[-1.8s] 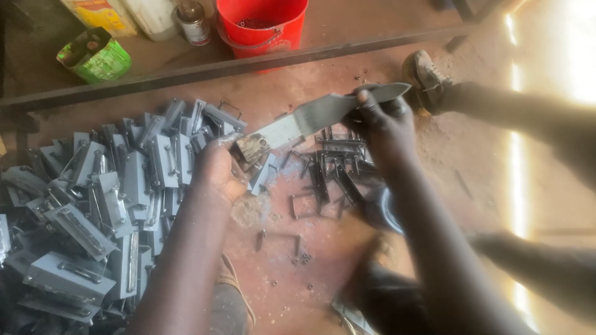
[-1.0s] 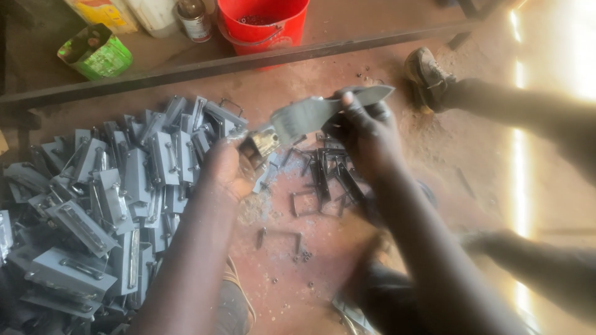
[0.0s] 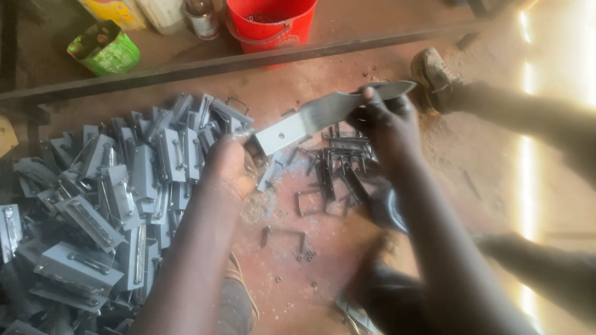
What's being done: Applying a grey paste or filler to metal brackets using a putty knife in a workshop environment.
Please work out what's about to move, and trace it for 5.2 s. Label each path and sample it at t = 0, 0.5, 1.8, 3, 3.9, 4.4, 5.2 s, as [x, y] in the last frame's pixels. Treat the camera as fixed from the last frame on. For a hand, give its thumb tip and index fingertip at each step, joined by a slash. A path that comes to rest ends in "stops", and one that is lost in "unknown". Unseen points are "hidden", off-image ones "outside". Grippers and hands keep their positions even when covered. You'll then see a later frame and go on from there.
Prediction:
grey paint-covered flat brush: [354, 102] [338, 105] [344, 104] [392, 109] [350, 154] [351, 148] [366, 121]
metal angle bracket with holes: [291, 129] [311, 134] [286, 130] [293, 121] [293, 133] [299, 131] [299, 115]
left hand: [250, 127]/[256, 128] [268, 127]/[265, 122] [253, 129]/[254, 130] [245, 117]/[245, 116] [238, 135]/[244, 122] [240, 133]/[246, 121] [246, 124]/[255, 128]
right hand: [367, 89]/[367, 89] [352, 87]/[353, 93] [357, 89]/[355, 93] [401, 82]/[397, 96] [344, 135]/[339, 141] [346, 137]/[342, 135] [349, 115]/[348, 118]

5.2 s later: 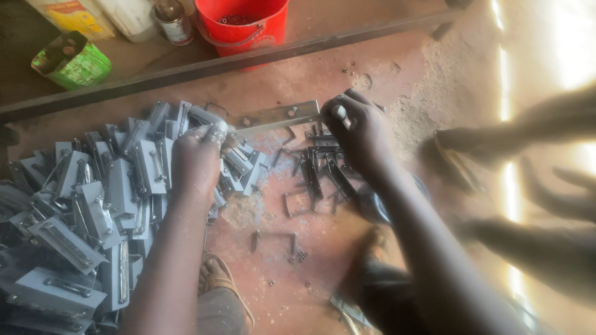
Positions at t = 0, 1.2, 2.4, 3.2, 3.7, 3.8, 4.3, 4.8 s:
grey paint-covered flat brush: [343, 119] [350, 116] [349, 109] [305, 126] [348, 117] [353, 116] [336, 113] [327, 109]
metal angle bracket with holes: [275, 117] [275, 101] [267, 126] [269, 127] [263, 124] [262, 121] [267, 121] [260, 117]
left hand: [219, 130]/[231, 134] [237, 134]/[236, 130] [232, 145]/[230, 137] [240, 152]/[241, 152] [230, 140]/[226, 137] [222, 140]/[222, 137] [225, 144]/[225, 137] [218, 137]/[224, 134]
right hand: [325, 115]/[324, 118] [329, 96]/[332, 96] [362, 81]/[364, 103] [315, 108]/[316, 118] [355, 100]/[354, 113] [359, 97]/[357, 107] [345, 95]/[345, 107] [338, 90]/[338, 104]

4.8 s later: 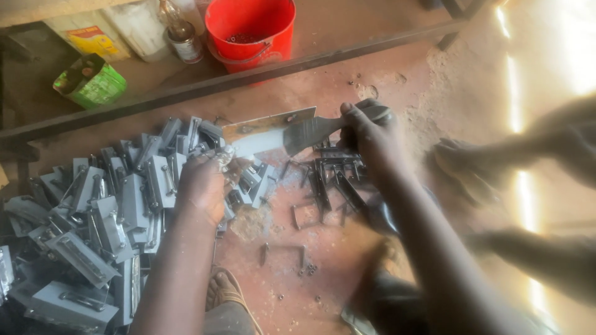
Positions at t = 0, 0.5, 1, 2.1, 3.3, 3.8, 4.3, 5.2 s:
grey paint-covered flat brush: [333, 125] [310, 151] [269, 148] [283, 138] [291, 133] [347, 101] [336, 108] [345, 104]
metal angle bracket with holes: [268, 134] [260, 150] [261, 155] [269, 155] [267, 141] [267, 132] [261, 129] [262, 130]
left hand: [228, 155]/[233, 151] [223, 164]/[221, 155] [241, 166]/[244, 164] [248, 163]/[250, 161] [240, 160]/[247, 160] [231, 162]/[238, 158] [229, 157]/[225, 155] [233, 157]/[227, 158]
right hand: [344, 106]/[345, 119] [317, 153]/[306, 144] [274, 162]/[268, 155] [288, 140]/[289, 129] [291, 148]/[286, 137] [353, 102]/[351, 95] [346, 106]/[343, 103] [359, 98]/[354, 97]

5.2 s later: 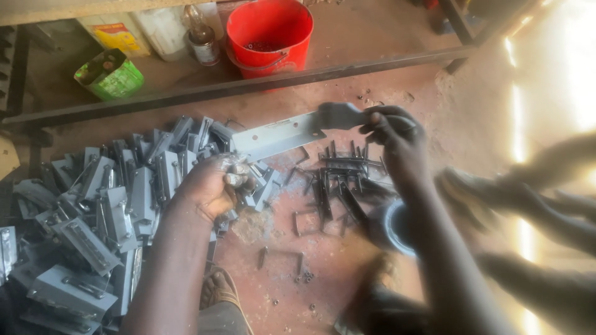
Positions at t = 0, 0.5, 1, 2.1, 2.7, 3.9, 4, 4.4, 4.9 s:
grey paint-covered flat brush: [359, 117] [368, 115] [351, 121] [310, 137] [364, 122] [377, 107] [378, 104] [375, 105] [318, 126]
metal angle bracket with holes: [277, 136] [282, 143] [284, 144] [287, 149] [279, 135] [284, 135] [283, 135] [283, 135] [295, 149]
left hand: [247, 159]/[242, 159] [252, 165]/[251, 161] [256, 166]/[256, 162] [261, 158]/[267, 159] [245, 154]/[244, 156] [250, 155]/[246, 159] [251, 154]/[246, 158] [250, 153]/[247, 159] [265, 162]/[263, 165]
right hand: [373, 113]/[368, 112] [380, 107]/[374, 107] [362, 115]/[358, 115] [319, 140]/[317, 131] [377, 109]/[371, 115] [392, 101]/[387, 100] [397, 97]/[390, 97] [393, 97]/[387, 98] [331, 122]/[325, 118]

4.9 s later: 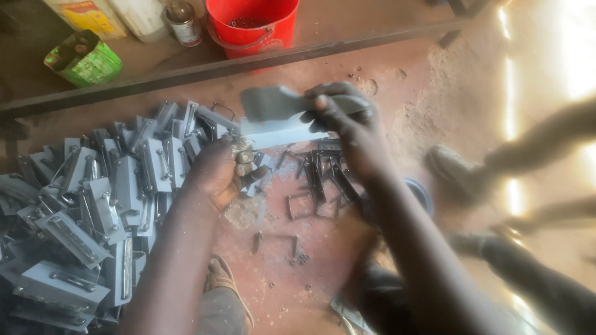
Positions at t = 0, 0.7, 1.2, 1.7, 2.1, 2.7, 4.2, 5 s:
grey paint-covered flat brush: [303, 103] [340, 107] [365, 103] [363, 109] [285, 145] [292, 167] [321, 142] [305, 172]
metal angle bracket with holes: [281, 130] [274, 124] [273, 120] [267, 120] [275, 122] [269, 149] [264, 156] [258, 140]
left hand: [251, 145]/[248, 148] [241, 138]/[245, 141] [234, 135]/[242, 136] [229, 135]/[233, 134] [246, 146]/[249, 151] [263, 152]/[266, 143] [227, 147]/[234, 140] [222, 166]/[227, 160]
right hand: [316, 98]/[311, 95] [359, 85]/[352, 103] [382, 84]/[376, 102] [375, 89]/[372, 104] [280, 150]/[276, 137] [291, 150]/[289, 153] [313, 142]/[309, 144] [308, 152]/[305, 171]

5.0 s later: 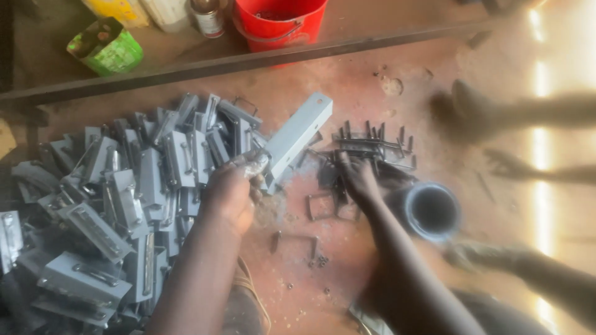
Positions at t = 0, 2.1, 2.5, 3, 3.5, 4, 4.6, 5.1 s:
grey paint-covered flat brush: [335, 173] [348, 205] [398, 216] [372, 197] [374, 195] [379, 200] [388, 205] [381, 198]
metal angle bracket with holes: [295, 138] [292, 124] [314, 136] [319, 116] [329, 117] [345, 123] [348, 121] [354, 118]
square metal U-bolt: hidden hidden [427, 138] [377, 137] [381, 136] [367, 137] stops
left hand: [257, 165]/[261, 158] [278, 167]/[272, 157] [285, 172]/[280, 164] [289, 144]/[290, 136] [299, 143]/[299, 139] [308, 149]/[307, 145] [311, 153]/[314, 150] [316, 149]/[316, 146]
right hand: [341, 153]/[334, 172] [329, 183]/[333, 185] [414, 149]/[408, 160] [385, 136]/[375, 143] [387, 134]/[377, 139] [371, 137]/[369, 148] [366, 134]/[363, 148] [374, 131]/[365, 135]

